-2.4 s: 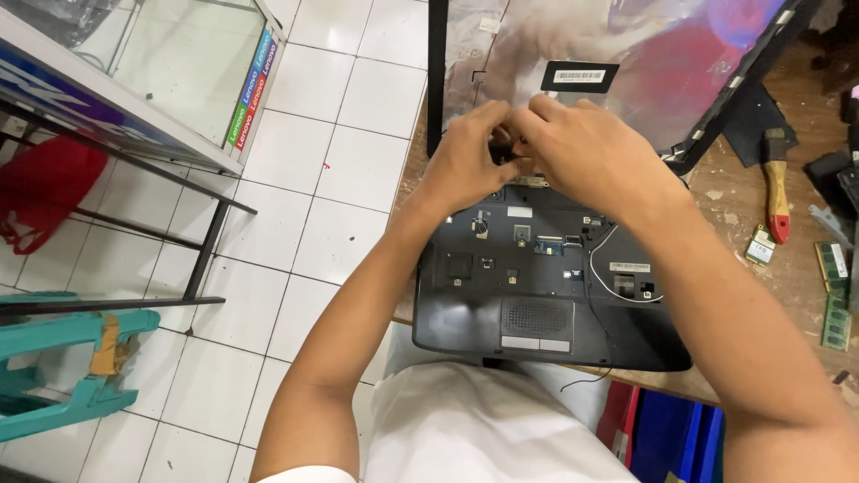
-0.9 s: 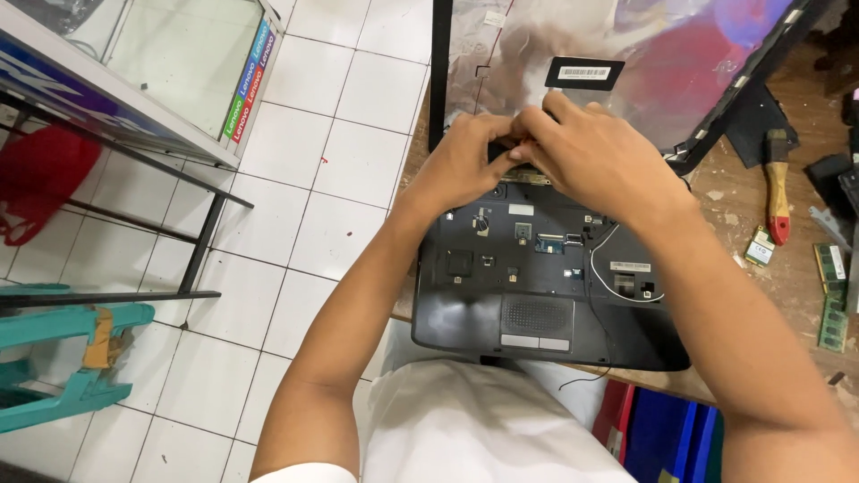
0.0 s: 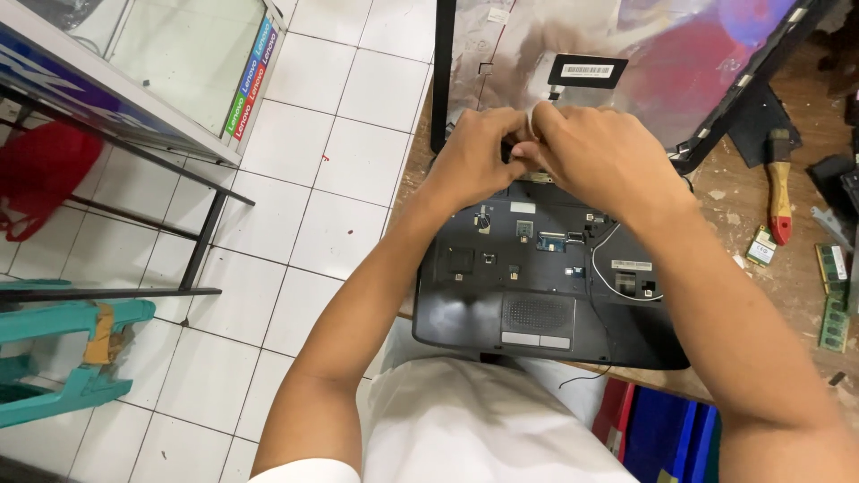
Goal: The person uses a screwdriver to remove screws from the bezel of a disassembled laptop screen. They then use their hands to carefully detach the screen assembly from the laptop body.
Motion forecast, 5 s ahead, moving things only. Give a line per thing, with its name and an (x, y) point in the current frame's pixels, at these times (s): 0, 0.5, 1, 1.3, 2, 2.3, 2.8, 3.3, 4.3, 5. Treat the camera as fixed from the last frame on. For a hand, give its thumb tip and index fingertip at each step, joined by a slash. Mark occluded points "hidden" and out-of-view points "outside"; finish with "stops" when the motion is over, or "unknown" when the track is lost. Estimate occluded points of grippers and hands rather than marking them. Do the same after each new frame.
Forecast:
orange and black screwdriver: hidden hidden hidden hidden hidden hidden hidden hidden (581, 128) (600, 146)
left hand: (528, 164)/(520, 153) (532, 172)/(521, 149) (532, 170)/(523, 155) (527, 166)/(521, 152) (510, 163)/(509, 155) (521, 164)/(522, 155) (523, 161)/(516, 153) (525, 155)/(514, 143) (511, 137)/(515, 128) (530, 166)/(529, 158)
right hand: (536, 150)/(555, 139) (537, 147)/(548, 134) (531, 161)/(525, 141) (528, 157)/(532, 139) (518, 151)/(528, 128) (530, 156)/(527, 135) (527, 150)/(528, 128) (520, 146)/(529, 129) (586, 132)/(602, 101) (614, 134)/(626, 112)

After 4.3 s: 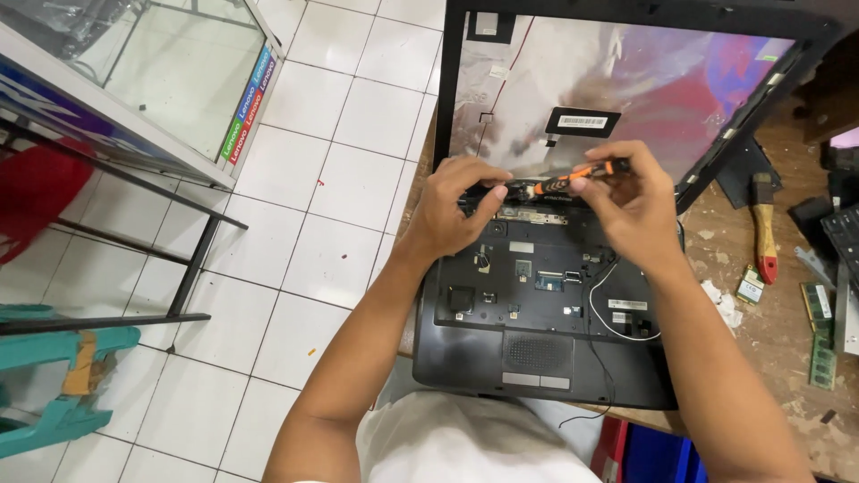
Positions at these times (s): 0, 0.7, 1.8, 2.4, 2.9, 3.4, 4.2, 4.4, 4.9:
orange and black screwdriver: (574, 177) (592, 191) (601, 199) (607, 209) (638, 201) (745, 187) (787, 194) (818, 228) (800, 240)
foil-lined laptop screen assembly: (600, 101) (600, 101) (600, 101) (600, 101) (600, 101) (592, 111) (605, 104) (628, 122) (633, 123)
left hand: (508, 186)/(511, 177) (526, 212)/(525, 206) (508, 239)/(507, 191) (482, 221)/(480, 198) (460, 195)/(463, 184) (436, 171)/(437, 142) (434, 169)/(431, 191) (446, 174)/(442, 195) (450, 152)/(454, 161)
right hand: (579, 181)/(594, 153) (605, 181)/(616, 160) (604, 183)/(614, 156) (598, 187)/(587, 182) (607, 190)/(604, 184) (719, 167)/(726, 199) (759, 165)/(773, 177) (787, 204)/(773, 203) (768, 214)/(766, 219)

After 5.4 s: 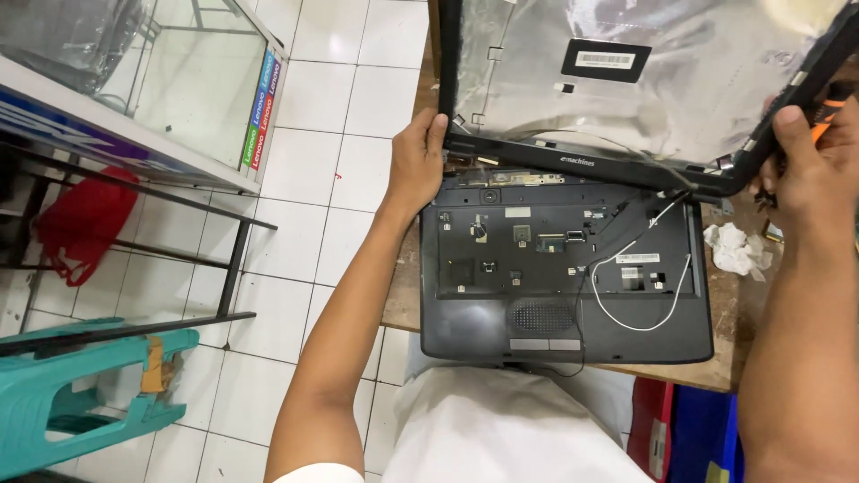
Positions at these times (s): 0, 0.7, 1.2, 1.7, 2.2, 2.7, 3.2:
orange and black screwdriver: (816, 131) (797, 138) (787, 141) (794, 144) (811, 151) hidden hidden
foil-lined laptop screen assembly: (620, 46) (610, 55) (604, 62) (608, 61) (618, 59) (621, 62) (615, 72)
left hand: (441, 115)/(437, 145) (474, 174)/(452, 109) (464, 169)/(448, 121) (462, 166)/(448, 123) (479, 185)/(413, 97) (435, 186)/(429, 117) (465, 169)/(462, 159)
right hand: (788, 104)/(795, 104) (767, 117)/(764, 117) (757, 119)/(750, 119) (766, 120)/(771, 117) (781, 129)/(762, 138) (773, 140)/(765, 191) (768, 150)/(748, 142)

